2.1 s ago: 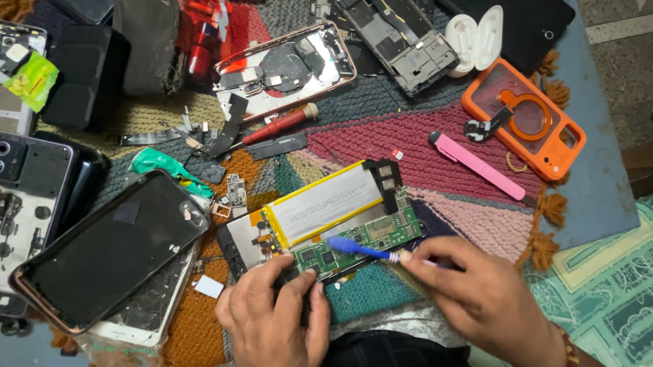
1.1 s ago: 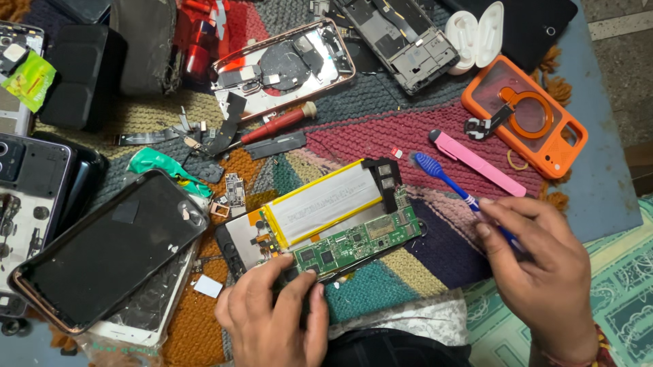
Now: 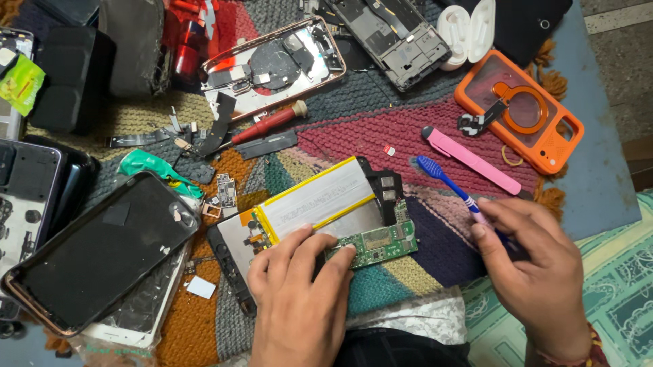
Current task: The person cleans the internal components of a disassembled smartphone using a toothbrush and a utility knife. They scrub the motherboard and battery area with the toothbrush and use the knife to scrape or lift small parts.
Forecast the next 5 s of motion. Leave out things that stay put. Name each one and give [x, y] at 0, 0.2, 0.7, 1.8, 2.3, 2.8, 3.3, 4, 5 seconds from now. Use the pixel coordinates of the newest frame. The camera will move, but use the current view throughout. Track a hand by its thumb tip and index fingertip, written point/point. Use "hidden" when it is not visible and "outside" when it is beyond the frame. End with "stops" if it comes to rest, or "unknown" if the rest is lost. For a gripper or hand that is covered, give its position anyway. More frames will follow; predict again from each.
blue and pink toothbrush: [470, 202] [473, 202] [465, 192] [416, 165] [420, 180] [420, 180] [420, 180] [420, 180] [421, 186]
green circuit board: [347, 251] [346, 255] [343, 256] [336, 262] stops
black flat phone cover piece: [388, 191] [388, 195] [390, 196] [400, 206] [407, 216] [403, 223] [398, 205] [406, 205] [386, 220]
left hand: [348, 278]/[348, 250] [345, 285]/[348, 255] [366, 285]/[363, 250] [381, 273]/[377, 246] [380, 273]/[376, 245] unknown
right hand: [477, 227]/[485, 203] [479, 225]/[487, 202] [474, 216]/[484, 190] [411, 212]/[412, 172] [447, 228]/[442, 217] [424, 254]/[426, 249] [417, 213]/[421, 195] [434, 213]/[428, 193] [449, 225]/[454, 201]

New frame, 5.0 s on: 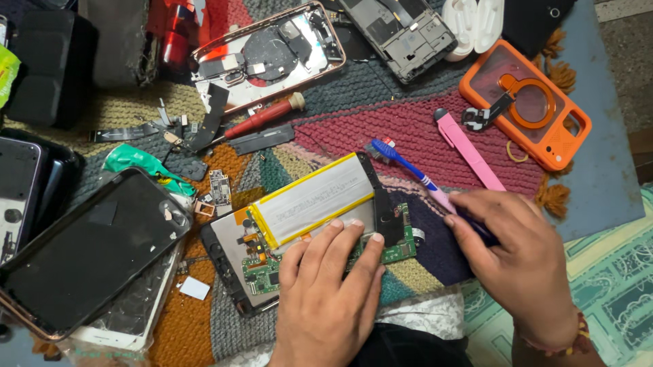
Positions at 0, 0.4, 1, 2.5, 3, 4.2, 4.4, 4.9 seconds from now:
blue and pink toothbrush: [426, 182] [446, 219] [457, 232] [382, 261] [401, 246] [330, 278] [331, 281] [333, 263]
black flat phone cover piece: [388, 217] [388, 217] [388, 217] [387, 231] [383, 225] [374, 224] stops
left hand: [378, 272]/[377, 239] [379, 272]/[381, 240] [379, 274]/[376, 238] [288, 327]/[265, 236] [313, 313]/[265, 238] [289, 323]/[227, 258] [302, 334]/[222, 308] [295, 301]/[265, 273]
right hand: [453, 222]/[458, 198] [463, 262]/[460, 221] [459, 302]/[468, 243] [422, 284]/[399, 256] [429, 266]/[422, 238] [359, 298]/[344, 255] [365, 297]/[346, 253] [374, 294]/[359, 251]

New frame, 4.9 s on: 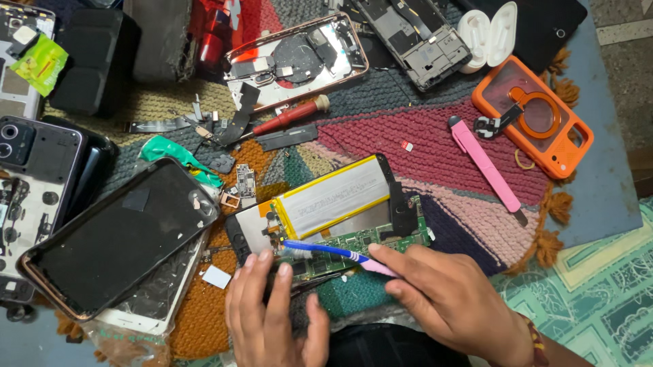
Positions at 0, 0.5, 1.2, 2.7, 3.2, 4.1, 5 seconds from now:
blue and pink toothbrush: [354, 257] [385, 267] [385, 278] [408, 269] [433, 241] [418, 238] [399, 273]
green circuit board: [349, 252] [350, 250] [351, 251] [352, 247] [352, 247] [351, 236] [351, 233]
black flat phone cover piece: [403, 215] [403, 215] [403, 215] [403, 215] [403, 215] [398, 188] [397, 191]
left hand: [311, 296]/[284, 267] [320, 284]/[273, 259] [319, 286]/[260, 257] [330, 283]/[307, 256] [331, 281]/[303, 253] [331, 281]/[312, 259] [330, 282]/[312, 259]
right hand: [388, 290]/[375, 248] [430, 297]/[406, 269] [432, 305]/[404, 279] [443, 305]/[422, 275] [453, 281]/[451, 249] [443, 272]/[442, 242] [433, 307]/[416, 276]

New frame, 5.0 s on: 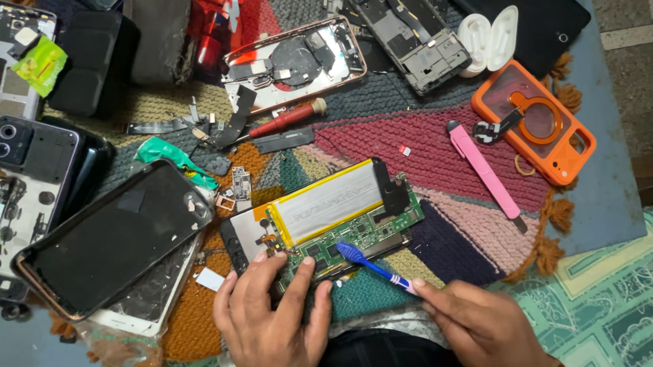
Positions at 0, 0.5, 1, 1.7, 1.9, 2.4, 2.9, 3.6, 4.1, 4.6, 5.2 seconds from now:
blue and pink toothbrush: [396, 279] [400, 271] [408, 261] [395, 276] [391, 278] [399, 270] [400, 270] [413, 259] [412, 256] [412, 252] [407, 260]
right hand: [430, 315]/[413, 283] [432, 310]/[420, 274] [437, 298]/[427, 265] [433, 311]/[416, 279] [419, 313]/[407, 278] [430, 309]/[417, 276] [430, 307]/[417, 274] [448, 297]/[439, 265] [443, 295]/[435, 260] [444, 293]/[435, 258] [438, 296]/[428, 262]

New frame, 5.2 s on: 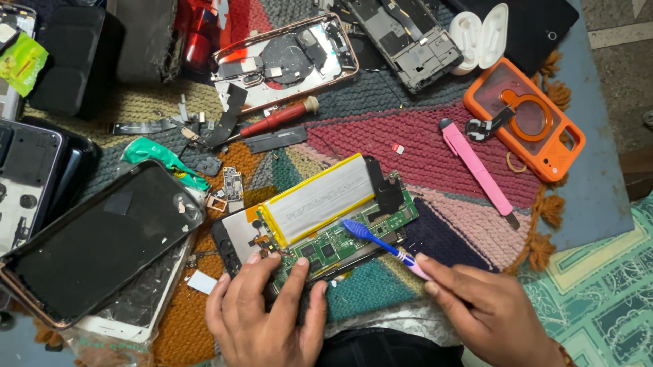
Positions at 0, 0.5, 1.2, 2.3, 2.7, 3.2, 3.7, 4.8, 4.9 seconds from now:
blue and pink toothbrush: [402, 256] [405, 255] [390, 276] [380, 272] [370, 270] [353, 280] [335, 287] [368, 263] [375, 259]
left hand: [320, 286]/[301, 265] [320, 285]/[300, 264] [319, 285]/[300, 264] [319, 282]/[275, 258] [320, 285]/[283, 264] [320, 284]/[270, 258] [316, 281]/[256, 260] [309, 286]/[293, 264] [310, 286]/[288, 262]
right hand: [433, 291]/[423, 257] [441, 292]/[428, 256] [428, 308]/[406, 275] [422, 304]/[404, 272] [418, 299]/[394, 269] [403, 309]/[373, 283] [391, 313]/[357, 283] [414, 293]/[381, 262] [413, 287]/[380, 255]

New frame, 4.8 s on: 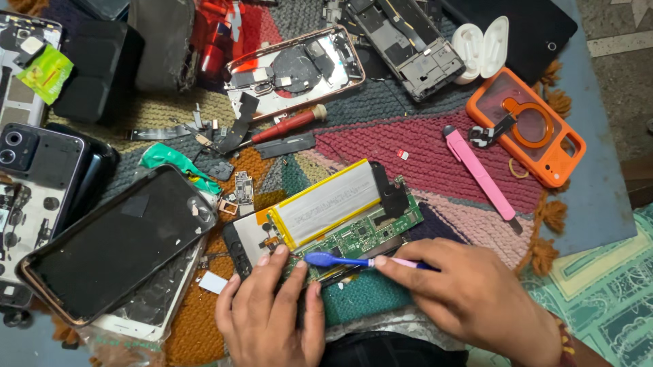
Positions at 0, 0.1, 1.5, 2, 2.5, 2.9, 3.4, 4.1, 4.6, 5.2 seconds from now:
blue and pink toothbrush: [371, 263] [378, 259] [356, 280] [349, 285] [347, 281] [358, 271] [362, 287] [381, 263] [383, 270] [397, 256]
left hand: [314, 286]/[299, 264] [315, 285]/[294, 261] [296, 293]/[280, 252] [296, 294]/[279, 252] [300, 296]/[278, 250] [300, 298]/[280, 252] [295, 293]/[282, 257] stops
right hand: [416, 293]/[384, 261] [416, 287]/[383, 255] [405, 305]/[361, 279] [395, 307]/[351, 282] [399, 307]/[354, 279] [405, 299]/[364, 274] [409, 309]/[368, 284] [419, 298]/[382, 264] [432, 301]/[391, 270] [441, 288]/[399, 257]

